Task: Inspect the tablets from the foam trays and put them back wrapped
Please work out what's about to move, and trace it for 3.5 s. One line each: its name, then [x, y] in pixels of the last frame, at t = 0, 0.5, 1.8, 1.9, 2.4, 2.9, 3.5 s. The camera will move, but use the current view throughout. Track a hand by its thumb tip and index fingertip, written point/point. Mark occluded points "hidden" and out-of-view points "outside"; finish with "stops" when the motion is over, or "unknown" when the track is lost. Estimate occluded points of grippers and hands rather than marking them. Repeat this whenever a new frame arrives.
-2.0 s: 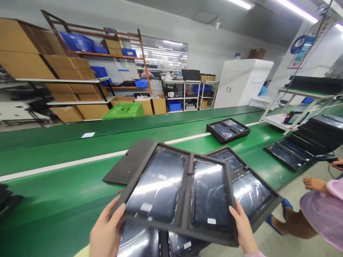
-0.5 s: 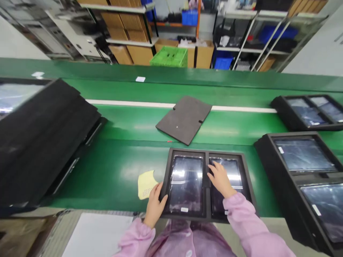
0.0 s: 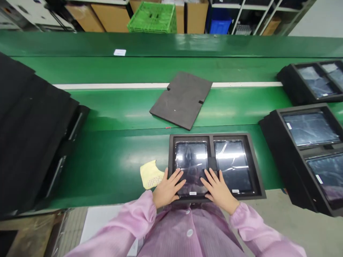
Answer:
clear plastic wrap: [191, 168] [191, 168] [193, 186] [187, 188] [194, 163] [197, 167] [197, 167]
left hand: [180, 198]/[186, 181] [180, 191]/[182, 193] [183, 194]/[185, 188] [186, 188]/[188, 180] [209, 163]/[208, 157] [224, 178]/[226, 174] [221, 175]/[216, 163]
right hand: [205, 195]/[200, 180] [213, 186]/[213, 176] [213, 190]/[208, 187] [224, 184]/[220, 177] [257, 169]/[253, 163] [239, 143]/[237, 141] [242, 154]/[241, 156]

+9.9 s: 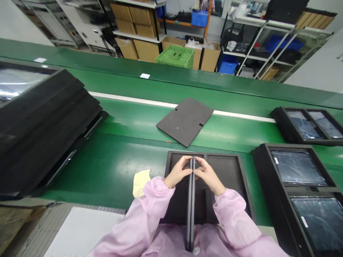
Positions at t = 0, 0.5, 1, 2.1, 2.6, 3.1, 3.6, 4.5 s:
dark tablet: [189, 202] [189, 201] [188, 196] outside [206, 230] [201, 200] outside outside
dark tablet: [193, 202] [192, 201] [191, 196] outside [214, 232] [209, 191] [244, 239] outside
clear plastic wrap: hidden hidden hidden hidden hidden [201, 202] outside outside
left hand: [193, 169]/[193, 158] [192, 174]/[192, 158] [187, 196]/[187, 180] [205, 198]/[215, 196] [192, 185]/[201, 181] [194, 168]/[195, 166] [202, 201]/[197, 192] [194, 231]/[181, 223]
right hand: [194, 169]/[193, 158] [193, 174]/[194, 156] [194, 194]/[193, 179] [211, 192]/[203, 172] [206, 176]/[207, 162] [216, 218]/[208, 200] outside unknown

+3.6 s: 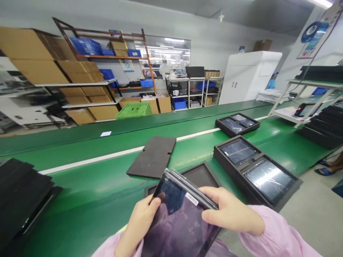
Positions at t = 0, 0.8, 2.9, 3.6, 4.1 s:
dark tablet: [180, 221] [187, 242] [181, 247] [184, 246] [182, 205]
dark tablet: [189, 200] [196, 217] [187, 249] [196, 243] [183, 201]
clear plastic wrap: [180, 221] [187, 242] hidden [181, 248] hidden
left hand: [161, 195]/[164, 198] [159, 215]/[156, 228] unknown
right hand: [203, 216]/[192, 205] [205, 220]/[209, 227] [181, 227]/[174, 186] [195, 204]/[183, 203] [200, 178]/[196, 177]

